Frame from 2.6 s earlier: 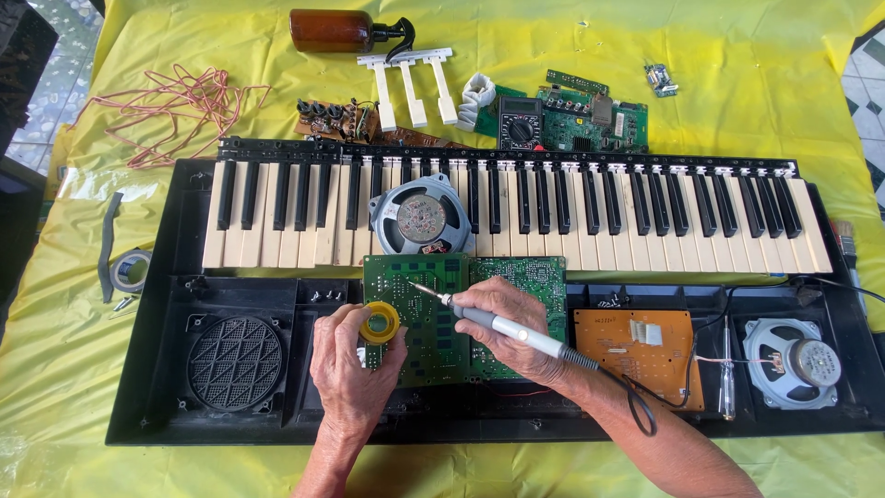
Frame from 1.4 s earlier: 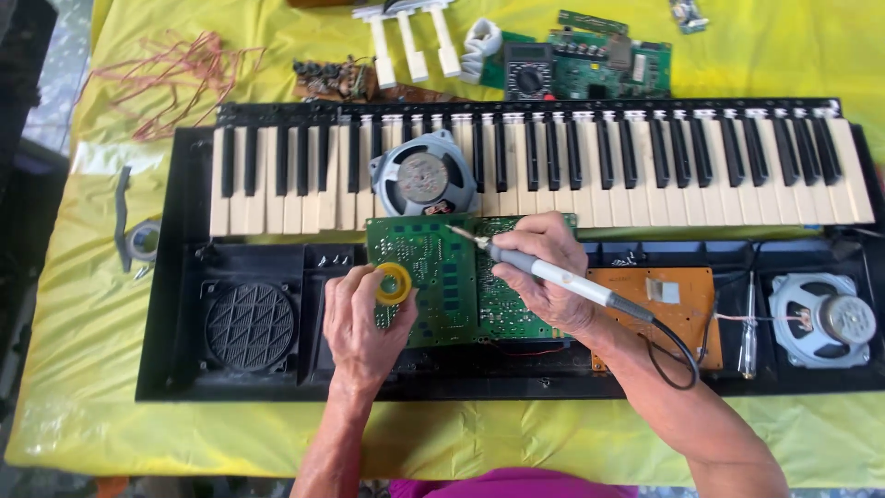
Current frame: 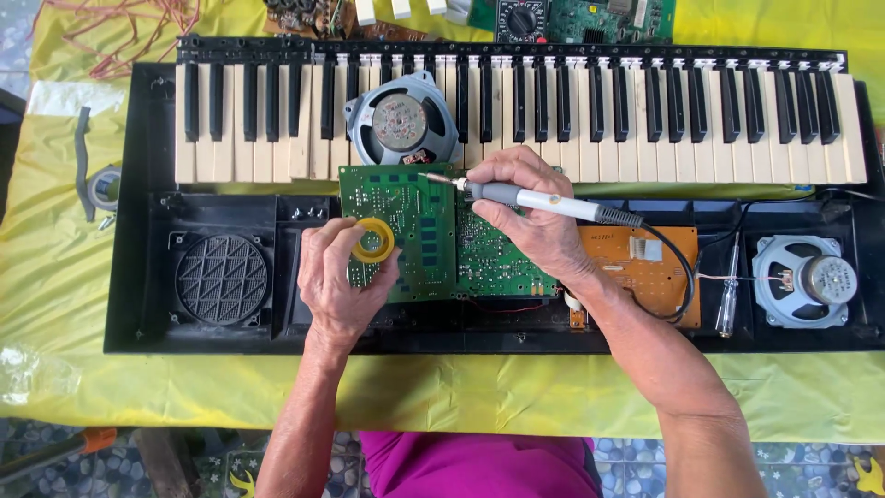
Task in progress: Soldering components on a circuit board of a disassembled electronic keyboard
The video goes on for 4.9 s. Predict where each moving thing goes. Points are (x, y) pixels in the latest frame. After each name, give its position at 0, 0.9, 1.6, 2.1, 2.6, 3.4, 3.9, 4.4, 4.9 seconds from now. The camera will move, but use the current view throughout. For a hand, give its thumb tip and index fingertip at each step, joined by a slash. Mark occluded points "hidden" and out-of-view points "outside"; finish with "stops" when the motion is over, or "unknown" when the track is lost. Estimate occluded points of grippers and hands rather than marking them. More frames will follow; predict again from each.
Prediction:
white and grey soldering iron: (539, 201) (532, 173) (535, 193) (549, 189) (540, 176) (628, 151) (666, 173) (580, 205) (577, 195)
yellow solder spool: (371, 239) (332, 136) (332, 151) (340, 162) (349, 178) (425, 174) (490, 164) (457, 168) (455, 168)
green circuit board with dark rectangular pads: (401, 234) (401, 234) (401, 234) (397, 233) (392, 254) (406, 255) stops
left hand: (394, 240)/(359, 225) (359, 150)/(333, 118) (350, 168)/(332, 127) (352, 178)/(342, 139) (363, 202)/(356, 163) (437, 201)/(428, 159) (494, 177)/(495, 160) (466, 179)/(464, 158) (461, 176)/(460, 156)
right hand: (471, 198)/(473, 174) (464, 168)/(468, 153) (476, 170)/(480, 164) (487, 170)/(491, 172) (476, 190)/(481, 193) (548, 150)/(553, 135) (597, 151)/(599, 140) (522, 194)/(529, 169) (516, 185)/(525, 163)

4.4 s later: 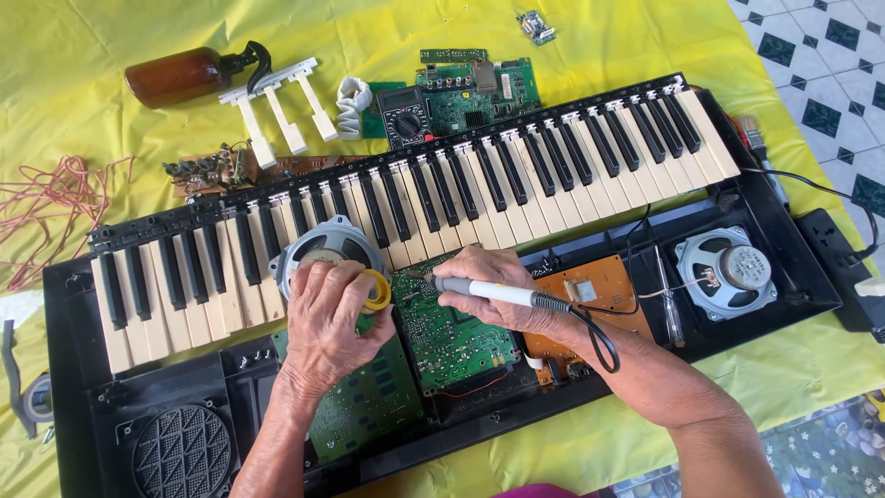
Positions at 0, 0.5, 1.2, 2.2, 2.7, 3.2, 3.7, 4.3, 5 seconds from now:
right hand: (439, 295)/(437, 272) (434, 285)/(435, 263) (434, 285)/(436, 266) (437, 279)/(439, 262) stops

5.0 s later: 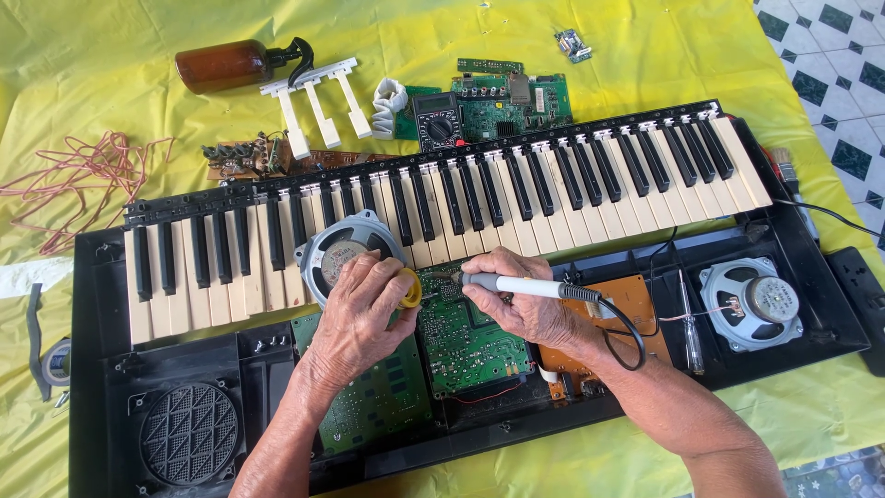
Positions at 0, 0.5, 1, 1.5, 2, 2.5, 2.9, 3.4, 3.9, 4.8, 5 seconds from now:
right hand: (465, 279)/(466, 267) (460, 282)/(464, 268) (460, 282)/(465, 267) (461, 285)/(463, 270) (463, 284)/(466, 271) (463, 285)/(464, 272) (462, 286)/(463, 273) (463, 289)/(464, 276) (459, 296)/(460, 280) (469, 284)/(475, 270) (482, 281)/(486, 271)

